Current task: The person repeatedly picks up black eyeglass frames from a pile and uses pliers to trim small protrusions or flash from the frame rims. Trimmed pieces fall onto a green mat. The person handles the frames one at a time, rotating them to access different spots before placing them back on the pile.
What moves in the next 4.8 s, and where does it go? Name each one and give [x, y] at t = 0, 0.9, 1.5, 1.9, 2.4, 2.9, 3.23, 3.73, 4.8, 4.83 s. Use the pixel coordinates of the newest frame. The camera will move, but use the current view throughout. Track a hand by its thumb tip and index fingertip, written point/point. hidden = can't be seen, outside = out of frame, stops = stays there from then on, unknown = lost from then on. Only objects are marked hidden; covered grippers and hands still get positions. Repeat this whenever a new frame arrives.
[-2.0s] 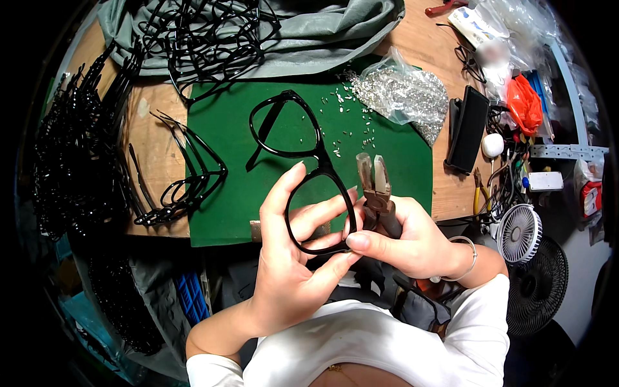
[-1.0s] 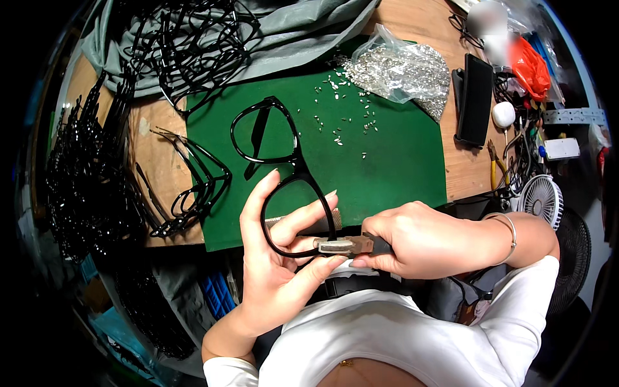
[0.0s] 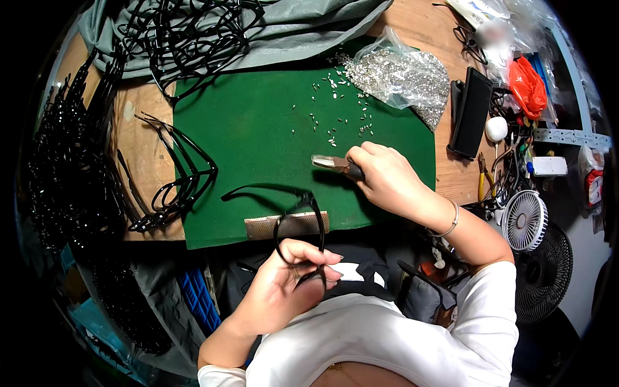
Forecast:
flat-nose pliers with dark handles: [342, 166] [350, 170] [360, 175] [357, 182] [352, 245] [359, 214] [350, 176] [350, 186] [350, 169] [349, 168]
black eyeglass frame: [302, 237] [316, 243] [319, 247] [305, 263] [298, 272] [302, 269] [258, 204] [175, 176] [197, 183] [197, 183]
left hand: [324, 290]/[315, 241] [338, 262]/[323, 214] [336, 271]/[323, 220] [323, 287]/[317, 232] [317, 295]/[320, 251] [320, 288]/[324, 239] [277, 234]/[266, 190] [198, 188]/[172, 159] [326, 286]/[253, 207] [326, 286]/[249, 205]
right hand: [361, 175]/[360, 163] [330, 200]/[331, 211] [331, 213]/[334, 215] [341, 229]/[340, 228] [350, 271]/[357, 255] [357, 240]/[367, 232] [344, 203]/[350, 192] [344, 206]/[348, 195] [363, 180]/[366, 171] [363, 180]/[365, 170]

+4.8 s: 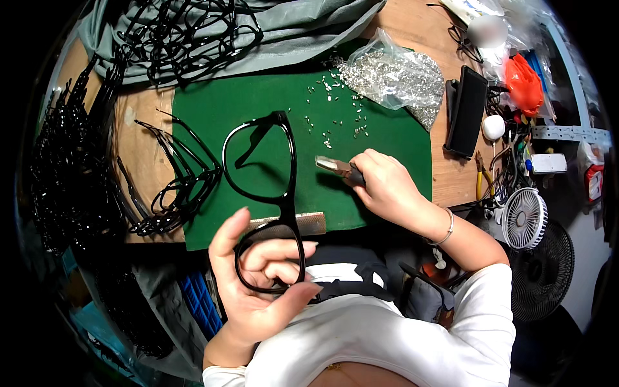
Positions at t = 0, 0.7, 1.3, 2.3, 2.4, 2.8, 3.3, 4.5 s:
flat-nose pliers with dark handles: [342, 169] [390, 176] [371, 253] [335, 190] [342, 175] [317, 140] [350, 175] [346, 240]
black eyeglass frame: [276, 203] [307, 162] [283, 171] [276, 223] [282, 238] [295, 240] [309, 232] [296, 271]
left hand: [319, 286]/[240, 208] [355, 234]/[300, 176] [332, 266]/[259, 176] [314, 300]/[261, 230] [314, 298]/[271, 241] [315, 284]/[306, 246] [328, 247]/[305, 203] [316, 295]/[314, 249]
right hand: [357, 181]/[359, 171] [363, 221]/[365, 218] [369, 282]/[367, 266] [350, 193]/[338, 162] [355, 184]/[345, 162] [336, 155]/[338, 145] [316, 199]/[322, 195] [346, 267]/[356, 247]

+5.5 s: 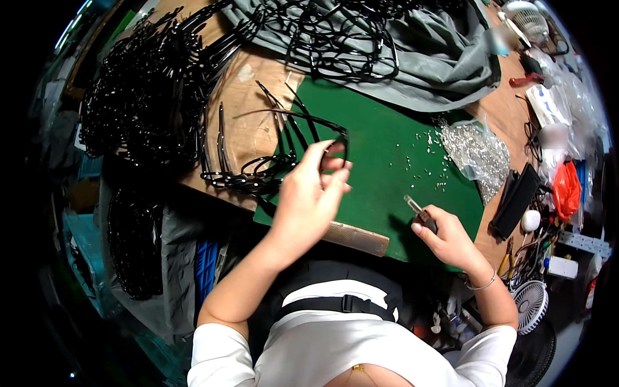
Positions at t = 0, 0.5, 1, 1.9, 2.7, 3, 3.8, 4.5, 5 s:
flat-nose pliers with dark handles: [422, 214] [416, 211] [419, 212] [398, 229] [409, 202] [421, 235] [428, 226] [430, 232] [425, 236]
black eyeglass frame: [274, 168] [292, 219] hidden hidden hidden hidden hidden hidden hidden
black eyeglass frame: [331, 155] [305, 225] hidden hidden hidden hidden hidden hidden hidden
small stack of black eyeglass frames: [251, 168] [284, 215] [141, 94] hidden hidden hidden hidden hidden hidden
black eyeglass frame: hidden hidden hidden [437, 92] [374, 184] [374, 183] [392, 181] [391, 186] [389, 190]
left hand: [345, 177]/[338, 151] [287, 237]/[290, 213] [134, 110]/[138, 95] [375, 87]/[390, 101] [390, 258]/[368, 187] [392, 254]/[369, 186] [401, 265]/[378, 182] [404, 277]/[370, 182] [397, 276]/[377, 189]
right hand: [417, 227]/[423, 224] [412, 225]/[420, 219] [412, 225]/[418, 217] [414, 239]/[419, 211] [417, 217]/[423, 211] [403, 248]/[409, 237] [406, 251]/[403, 253] [410, 259]/[406, 259] [405, 257]/[401, 256]

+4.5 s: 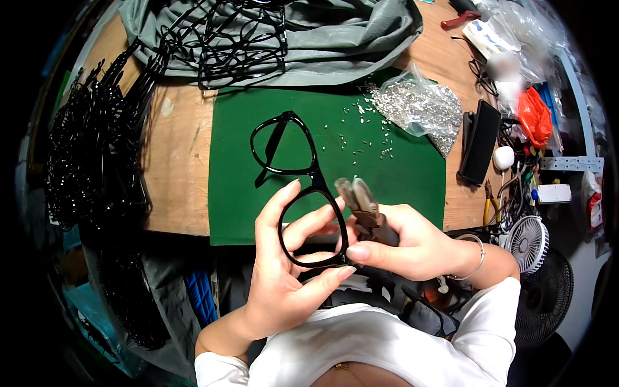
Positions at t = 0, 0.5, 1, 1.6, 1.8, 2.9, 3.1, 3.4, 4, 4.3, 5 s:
flat-nose pliers with dark handles: [368, 215] [364, 220] [365, 267] [362, 252] [357, 227] [374, 206] [378, 197] [366, 184] [370, 186] [364, 192] [359, 248]
black eyeglass frame: [307, 180] [306, 185] [292, 188] [299, 185] [295, 182] [324, 243] [334, 241] [327, 254] [329, 254] [319, 265] [314, 269]
left hand: [351, 270]/[285, 183] [348, 270]/[295, 187] [333, 277]/[278, 190] [331, 267]/[281, 188] [329, 264]/[280, 186] [340, 264]/[325, 224] [348, 265]/[333, 223] [347, 275]/[336, 226] [345, 277]/[334, 232] [337, 288]/[330, 234] [329, 293]/[332, 254]
right hand: [349, 251]/[351, 250] [344, 250]/[345, 248] [363, 288]/[362, 277] [362, 278]/[366, 264] [357, 249]/[361, 234] [351, 222]/[351, 207] [345, 220]/[348, 219] [347, 218]/[350, 225] [343, 223]/[348, 219] [352, 234]/[349, 228] [356, 268]/[369, 250]

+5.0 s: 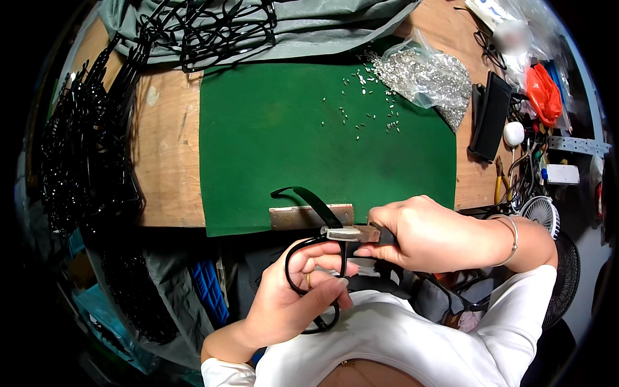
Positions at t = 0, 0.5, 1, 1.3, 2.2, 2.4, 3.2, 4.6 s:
flat-nose pliers with dark handles: [366, 234] [367, 178] [364, 177] [361, 176] [358, 147] [348, 153] [396, 162] [384, 231]
black eyeglass frame: [316, 263] [314, 261] [196, 168] [203, 186] stops
black eyeglass frame: hidden hidden [221, 47] [221, 45] [285, 178] [291, 173] [328, 144] [313, 157]
left hand: [334, 287]/[335, 243] [333, 284]/[331, 232] [214, 173]/[208, 149] [226, 62]/[222, 58] [333, 259]/[248, 183] [344, 263]/[256, 176] [371, 225]/[312, 151] [351, 252]/[293, 160]
right hand: [363, 258]/[377, 235] [366, 204]/[370, 185] [362, 191]/[364, 174] [364, 191]/[364, 173] [370, 164]/[370, 152] [368, 165]/[369, 153] [374, 212]/[375, 207] [388, 261]/[390, 240]

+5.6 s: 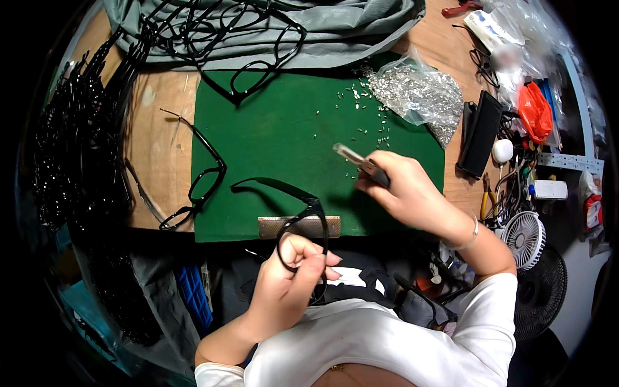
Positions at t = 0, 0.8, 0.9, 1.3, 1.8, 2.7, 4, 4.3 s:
flat-nose pliers with dark handles: [366, 166] [371, 177] [371, 177] [389, 178] [372, 168] [369, 177] [371, 253] [365, 250]
black eyeglass frame: [303, 237] [331, 258] [331, 257] [336, 237] [332, 238] [326, 263] [304, 274] [309, 278]
left hand: [325, 265]/[318, 238] [347, 283]/[341, 225] [347, 284]/[342, 225] [349, 266]/[336, 216] [350, 263]/[336, 210] [347, 287]/[339, 226] [321, 302]/[330, 251] [326, 301]/[333, 252]
right hand: [363, 188]/[368, 179] [353, 219]/[355, 218] [354, 219]/[355, 219] [352, 209]/[356, 207] [348, 200]/[351, 209] [350, 212]/[351, 221] [369, 277]/[371, 267] [362, 272]/[379, 259]

